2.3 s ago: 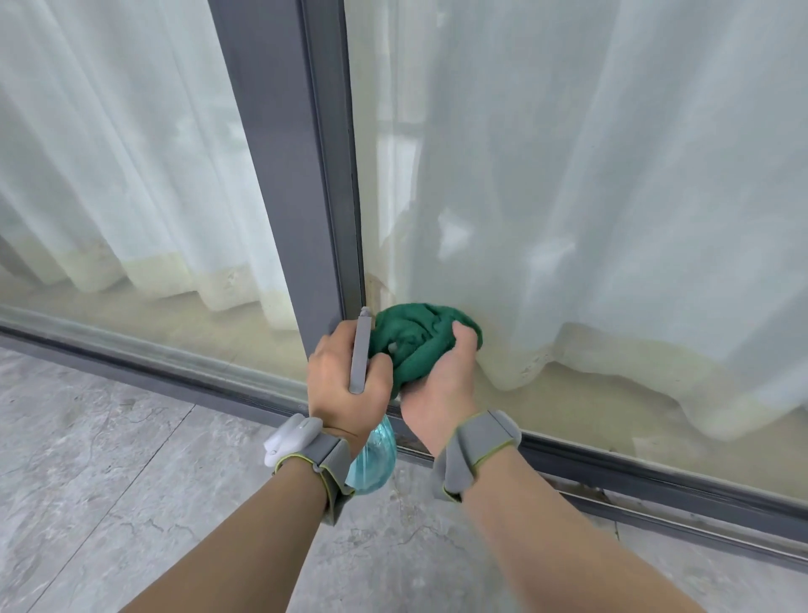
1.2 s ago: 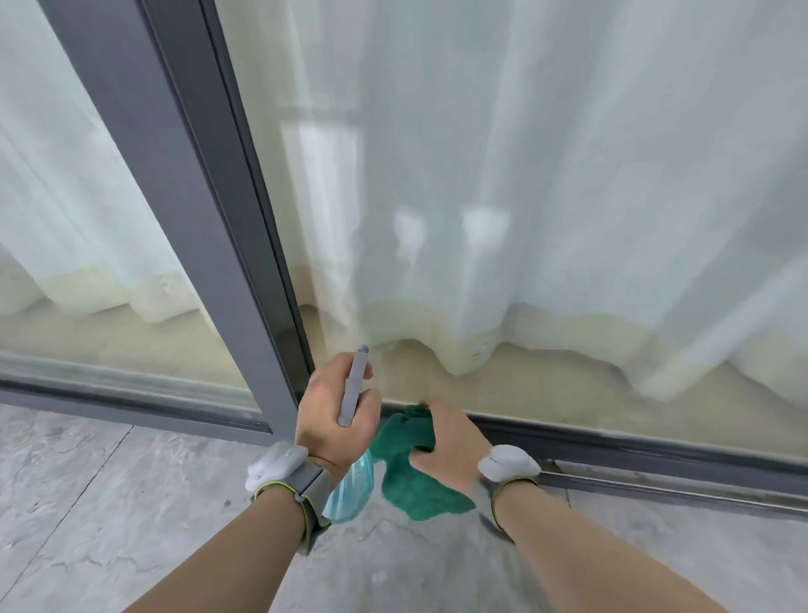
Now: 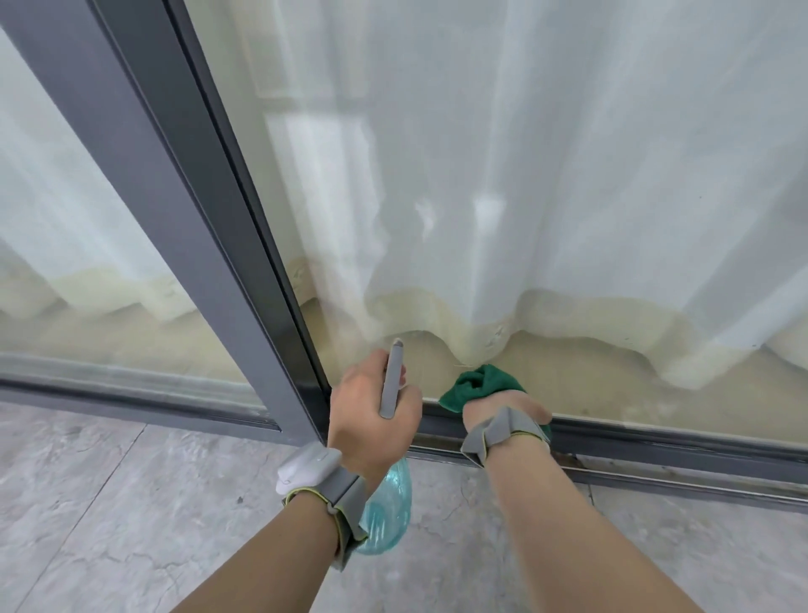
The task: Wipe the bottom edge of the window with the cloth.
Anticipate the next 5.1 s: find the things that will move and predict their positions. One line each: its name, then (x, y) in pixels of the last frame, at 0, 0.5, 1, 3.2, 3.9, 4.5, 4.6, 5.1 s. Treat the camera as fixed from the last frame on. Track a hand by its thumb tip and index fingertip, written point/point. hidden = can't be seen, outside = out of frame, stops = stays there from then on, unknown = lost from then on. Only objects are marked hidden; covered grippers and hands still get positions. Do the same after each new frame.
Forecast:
teal spray bottle with grey trigger: (386, 483) (385, 457) (367, 468) (477, 518) (470, 483) (474, 487) (473, 492) (475, 480)
green cloth: hidden hidden (424, 346) (563, 397) (556, 345) (605, 357) (600, 355) (611, 350)
left hand: (407, 386)/(402, 384) (386, 363)/(387, 356) (382, 371)/(383, 355) (530, 403)/(514, 405) (498, 375)/(490, 374) (506, 382)/(500, 379) (505, 385)/(499, 383) (505, 369)/(492, 374)

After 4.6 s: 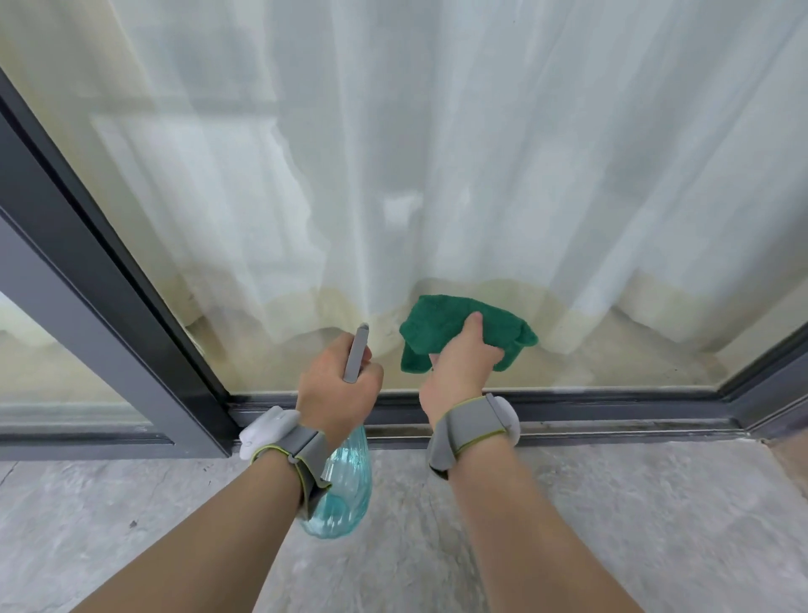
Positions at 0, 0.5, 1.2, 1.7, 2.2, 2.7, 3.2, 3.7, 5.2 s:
teal spray bottle with grey trigger: (346, 464) (347, 453) (345, 464) (361, 451) (458, 461) (551, 456) (547, 492) (513, 471) (548, 425)
green cloth: (458, 329) (471, 324) (484, 371) (457, 357) (558, 399) (583, 404) (572, 435) (557, 385) (588, 333)
left hand: (372, 363)/(370, 363) (370, 349)/(364, 355) (367, 359)/(365, 362) (378, 346)/(377, 349) (490, 366)/(489, 364) (579, 367)/(577, 362) (574, 393)/(569, 394) (546, 374)/(535, 376) (584, 318)/(566, 312)
right hand: (470, 318)/(483, 328) (444, 318)/(493, 340) (504, 362)/(482, 363) (469, 354)/(462, 343) (563, 399)/(560, 399) (588, 413)/(581, 409) (575, 447)/(573, 445) (551, 396)/(549, 386) (587, 326)/(560, 323)

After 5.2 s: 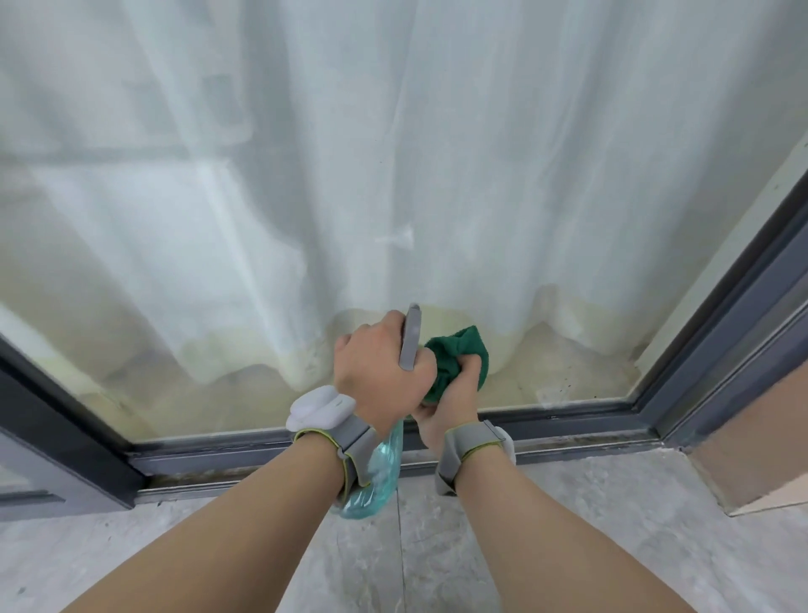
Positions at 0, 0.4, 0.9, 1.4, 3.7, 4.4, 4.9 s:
teal spray bottle with grey trigger: (381, 460) (411, 484) (470, 472) (527, 482) (586, 487) (589, 471) (612, 442)
green cloth: (454, 359) (473, 397) (504, 412) (571, 395) (611, 414) (606, 385) (664, 327)
left hand: (413, 349)/(408, 343) (446, 375)/(432, 373) (507, 370)/(492, 365) (566, 383)/(550, 381) (648, 386)/(620, 388) (646, 373)/(622, 377) (668, 348)/(643, 351)
right hand: (452, 352)/(430, 351) (486, 382)/(453, 384) (497, 407)/(490, 404) (593, 367)/(562, 380) (635, 400)/(612, 407) (658, 389)/(647, 392) (712, 315)/(692, 321)

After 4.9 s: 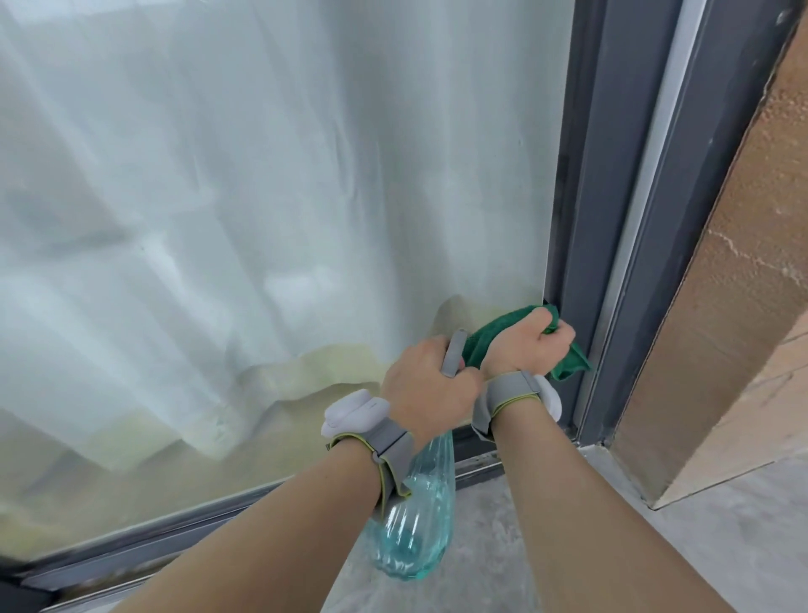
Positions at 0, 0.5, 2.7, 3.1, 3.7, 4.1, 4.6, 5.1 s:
teal spray bottle with grey trigger: (422, 487) (382, 492) (325, 490) outside hidden hidden hidden hidden
green cloth: (511, 334) (480, 382) hidden hidden hidden hidden hidden hidden
left hand: (470, 370)/(458, 375) (430, 378)/(419, 383) (331, 396)/(319, 401) outside unknown
right hand: (547, 314)/(541, 321) (517, 377)/(519, 383) unknown

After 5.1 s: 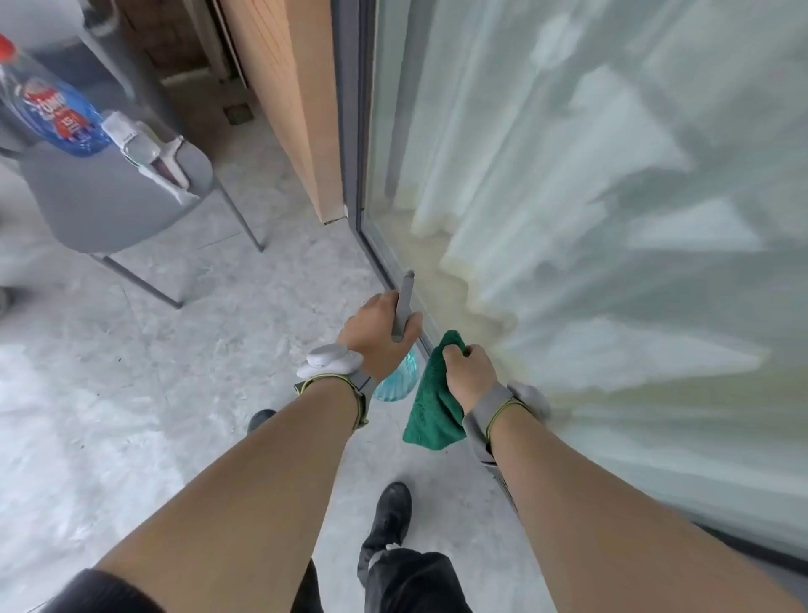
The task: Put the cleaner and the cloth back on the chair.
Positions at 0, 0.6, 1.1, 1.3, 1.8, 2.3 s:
teal spray bottle with grey trigger: (400, 373) (247, 232) (178, 180) (143, 169) (99, 147) (91, 140)
green cloth: (436, 399) (289, 261) (231, 216) (200, 205) (160, 169) (149, 182)
left hand: (417, 310)/(398, 324) (252, 183)/(237, 194) (174, 136)/(160, 147) (136, 127)/(122, 139) (87, 122)/(71, 132) (81, 117)/(68, 127)
right hand: (451, 347)/(452, 358) (298, 216)/(296, 229) (238, 173)/(241, 188) (208, 163)/(217, 177) (166, 134)/(182, 146) (137, 167)/(160, 169)

